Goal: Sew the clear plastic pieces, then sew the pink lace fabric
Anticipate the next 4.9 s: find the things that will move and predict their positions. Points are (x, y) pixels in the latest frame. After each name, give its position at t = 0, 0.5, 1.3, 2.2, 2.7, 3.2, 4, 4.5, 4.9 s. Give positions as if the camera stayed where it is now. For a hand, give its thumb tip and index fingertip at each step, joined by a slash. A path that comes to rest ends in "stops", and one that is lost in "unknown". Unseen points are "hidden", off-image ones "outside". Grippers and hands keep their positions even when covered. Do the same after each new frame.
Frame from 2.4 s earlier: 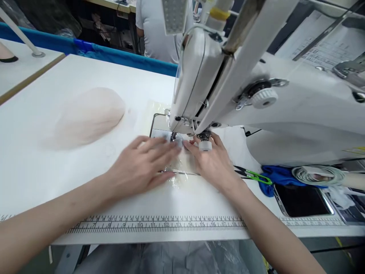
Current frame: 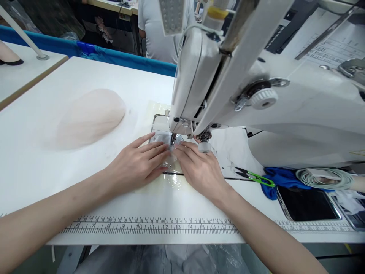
sheer pale pink mesh piece: (171, 148) (170, 148) (170, 148) (169, 143) (169, 141) (162, 164) (148, 179) stops
left hand: (168, 165)/(175, 153) (161, 165)/(171, 158) (165, 166)/(173, 157) (165, 158)/(170, 148) (165, 152)/(169, 140) (160, 156)/(157, 165) (161, 175)/(152, 174) (162, 164)/(155, 174) (164, 165)/(153, 175)
right hand: (185, 157)/(173, 150) (185, 165)/(173, 157) (190, 160)/(174, 153) (189, 155)/(174, 147) (190, 154)/(178, 146) (179, 158)/(173, 147) (165, 175)/(167, 181) (166, 174)/(171, 167) (166, 177)/(175, 175)

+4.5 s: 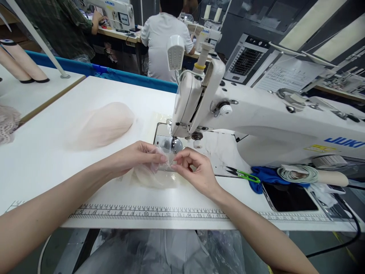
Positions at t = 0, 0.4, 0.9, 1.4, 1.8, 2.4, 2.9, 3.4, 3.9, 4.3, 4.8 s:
sheer pale pink mesh piece: (159, 169) (158, 168) (155, 166) (129, 185) (93, 127) (107, 122) hidden hidden hidden hidden hidden
sheer pale pink mesh piece: hidden hidden hidden hidden hidden hidden (228, 160) (235, 154) (289, 173) (226, 192) (187, 174)
left hand: (168, 158)/(162, 167) (169, 158)/(160, 167) (167, 155)/(163, 161) (141, 167)/(136, 173) (66, 99)/(80, 111) (101, 98)/(103, 99) unknown
right hand: (171, 164)/(174, 161) (171, 166)/(177, 166) (173, 171)/(171, 160) (132, 163)/(140, 162) (110, 116)/(119, 120) (132, 123)/(128, 117) (234, 165)/(229, 157) (243, 159)/(239, 153) (306, 157)/(303, 155) (230, 178)/(230, 186) (194, 161)/(185, 161)

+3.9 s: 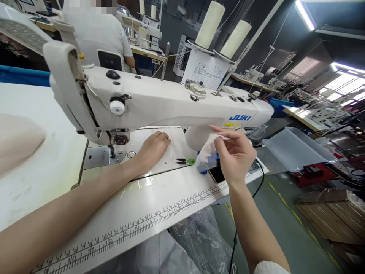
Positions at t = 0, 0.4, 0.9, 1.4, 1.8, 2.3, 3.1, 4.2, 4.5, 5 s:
sheer pale pink mesh piece: (209, 153) (158, 191) (111, 189) (96, 195) (83, 193) (95, 200) (101, 189) (98, 201) (103, 181) (110, 179)
left hand: (167, 143)/(171, 146) (158, 176)/(160, 181) (107, 183)/(104, 207) (78, 184)/(79, 216) (71, 178)/(62, 206) (105, 180)/(98, 184) (97, 178)/(103, 181) (102, 188)/(99, 197) (98, 178)/(99, 166) (102, 188)/(108, 174)
right hand: (216, 136)/(215, 135) (159, 175)/(163, 183) (114, 171)/(113, 172) (124, 193)/(119, 171) (93, 186)/(101, 187) (97, 180)/(106, 182) (107, 179)/(104, 177) (101, 186)/(101, 193) (110, 167)/(109, 171) (125, 162)/(116, 159)

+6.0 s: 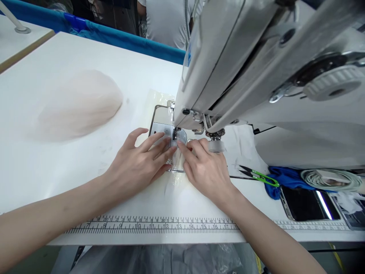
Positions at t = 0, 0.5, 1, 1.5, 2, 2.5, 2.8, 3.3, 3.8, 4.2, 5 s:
sheer pale pink mesh piece: (175, 160) (174, 158) (172, 162) (178, 162) (178, 156) (173, 159) (173, 158) (174, 149) (172, 149) (171, 146) (171, 139)
left hand: (170, 160)/(178, 146) (170, 157)/(177, 144) (156, 188)/(162, 177) (166, 152)/(171, 157) (173, 153)/(167, 164) (159, 173)/(175, 167) (161, 170)/(175, 162) (166, 154)/(178, 145) (160, 165)/(172, 159) (161, 160)/(172, 152) (163, 151)/(173, 145)
right hand: (187, 155)/(179, 143) (188, 152)/(180, 140) (187, 173)/(181, 168) (192, 161)/(180, 158) (194, 156)/(182, 153) (185, 172)/(179, 173) (186, 169)/(179, 170) (186, 151)/(180, 148) (183, 160)/(177, 161) (184, 155)/(178, 155) (184, 151)/(177, 148)

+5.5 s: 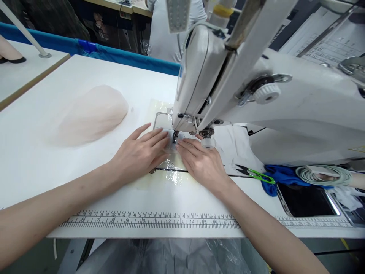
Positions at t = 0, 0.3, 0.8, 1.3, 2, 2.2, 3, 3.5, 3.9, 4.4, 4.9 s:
sheer pale pink mesh piece: (172, 141) (170, 147) (173, 150) (174, 150) (171, 151) (172, 149) (172, 146) (172, 144) (171, 144) (172, 138) (171, 137)
left hand: (168, 155)/(172, 141) (164, 152)/(161, 150) (170, 156)/(175, 148) (172, 159)/(177, 146) (170, 172)/(175, 158) (166, 162)/(172, 157) (166, 164)/(174, 154) (168, 162)/(175, 151) (170, 165)/(173, 151) (172, 155)/(173, 139) (170, 155)/(171, 138)
right hand: (185, 151)/(177, 146) (188, 156)/(173, 153) (190, 156)/(177, 150) (188, 154)/(181, 143) (179, 167)/(178, 158) (177, 173)/(177, 156) (184, 162)/(177, 161) (184, 161)/(175, 158) (180, 161)/(175, 155) (180, 152)/(176, 145) (184, 151)/(182, 143)

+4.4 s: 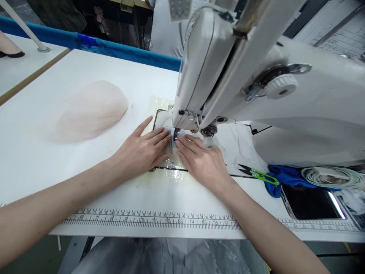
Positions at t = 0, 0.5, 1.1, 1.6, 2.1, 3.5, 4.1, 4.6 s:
sheer pale pink mesh piece: (172, 136) (172, 135) (159, 162) (158, 164) (158, 165) (165, 160) (166, 166) (165, 164)
left hand: (172, 154)/(174, 137) (170, 153)/(172, 137) (158, 147)/(155, 152) (165, 140)/(158, 149) (165, 146)/(159, 154) (164, 161)/(166, 161) (169, 162)/(175, 162) (167, 161)/(169, 162)
right hand: (181, 150)/(177, 143) (184, 150)/(183, 141) (172, 163)/(173, 155) (171, 167)/(169, 165) (168, 170)/(167, 172) (174, 166)/(176, 159) (174, 163)/(179, 159) (176, 163)/(174, 161)

